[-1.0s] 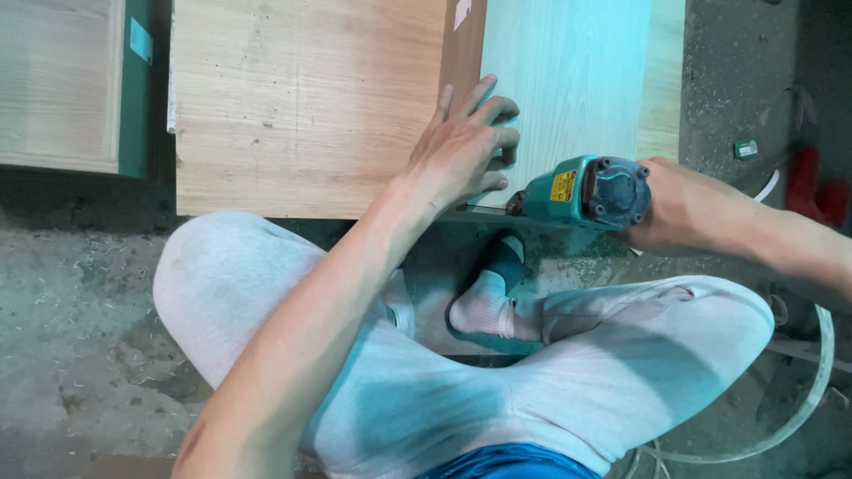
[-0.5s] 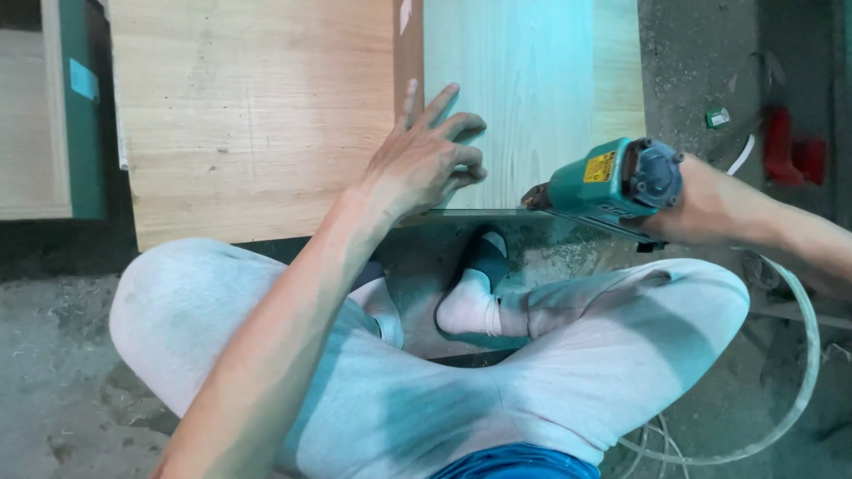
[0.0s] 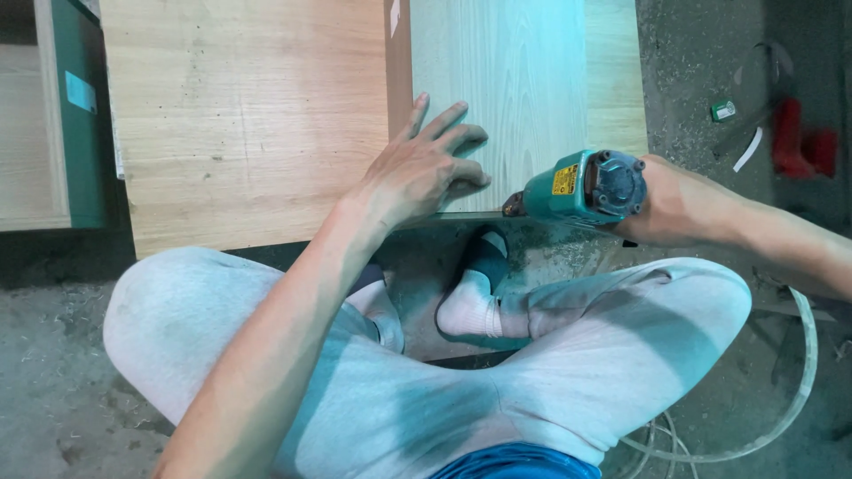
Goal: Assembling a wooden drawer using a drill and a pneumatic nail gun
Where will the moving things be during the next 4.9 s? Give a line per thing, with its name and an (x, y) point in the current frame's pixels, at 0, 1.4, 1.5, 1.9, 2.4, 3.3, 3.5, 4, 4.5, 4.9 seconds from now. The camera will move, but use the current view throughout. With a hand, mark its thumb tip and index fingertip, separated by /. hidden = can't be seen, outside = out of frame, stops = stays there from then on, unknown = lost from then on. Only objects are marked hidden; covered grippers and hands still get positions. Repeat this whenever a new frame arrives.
teal pneumatic nail gun: (586, 189) (618, 200) (614, 201) (607, 199) (694, 169) (656, 153) (677, 170) stops
long grey wood-grain drawer: (493, 80) (493, 80) (493, 80) (493, 80) (493, 80) (493, 80) (493, 80) (543, 21) (449, 110) (416, 134)
left hand: (475, 192)/(481, 184) (481, 184)/(496, 180) (481, 183)/(495, 179) (489, 187)/(496, 175) (487, 192)/(500, 187) (410, 199)/(402, 170) (402, 182)/(392, 162) (408, 156)/(391, 134) (472, 291)/(442, 258) (433, 257)/(413, 234)
right hand: (604, 220)/(595, 205) (619, 216)/(630, 208) (619, 214)/(630, 207) (624, 214)/(635, 208) (675, 199)/(685, 197) (576, 171)/(612, 126) (587, 164)/(608, 135) (574, 106)/(566, 99) (551, 101)/(547, 90) (537, 101)/(533, 77)

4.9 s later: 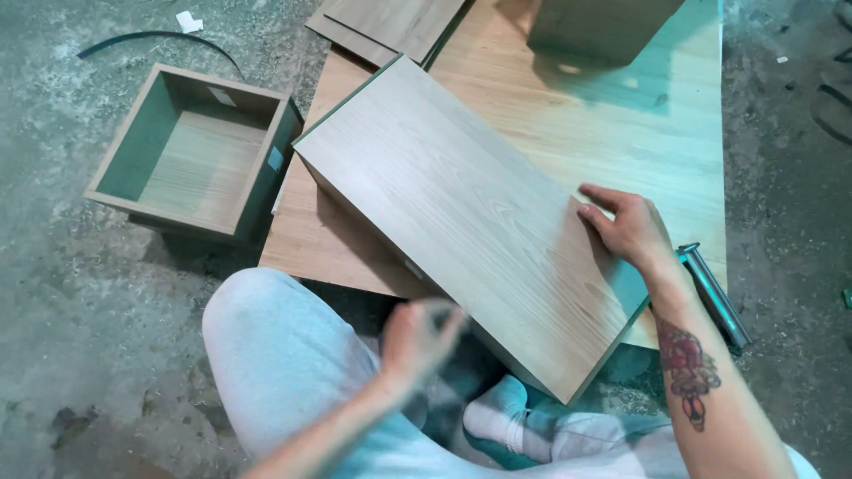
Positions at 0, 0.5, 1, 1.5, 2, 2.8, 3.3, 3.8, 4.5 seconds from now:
long grey wood-grain drawer: (466, 220) (476, 218) (478, 171) (547, 181) (526, 175) (522, 170) (513, 180) stops
left hand: (466, 320)/(456, 300) (335, 126)/(326, 116) (321, 178)/(313, 172) (388, 161)/(370, 143) (399, 223)/(396, 220) (446, 280)/(441, 272) stops
right hand: (584, 215)/(585, 197) (590, 350)/(601, 332) (663, 197)/(650, 199) (570, 250)/(581, 254) (570, 239)/(584, 222) (609, 298)/(601, 287) (577, 305)/(597, 287) stops

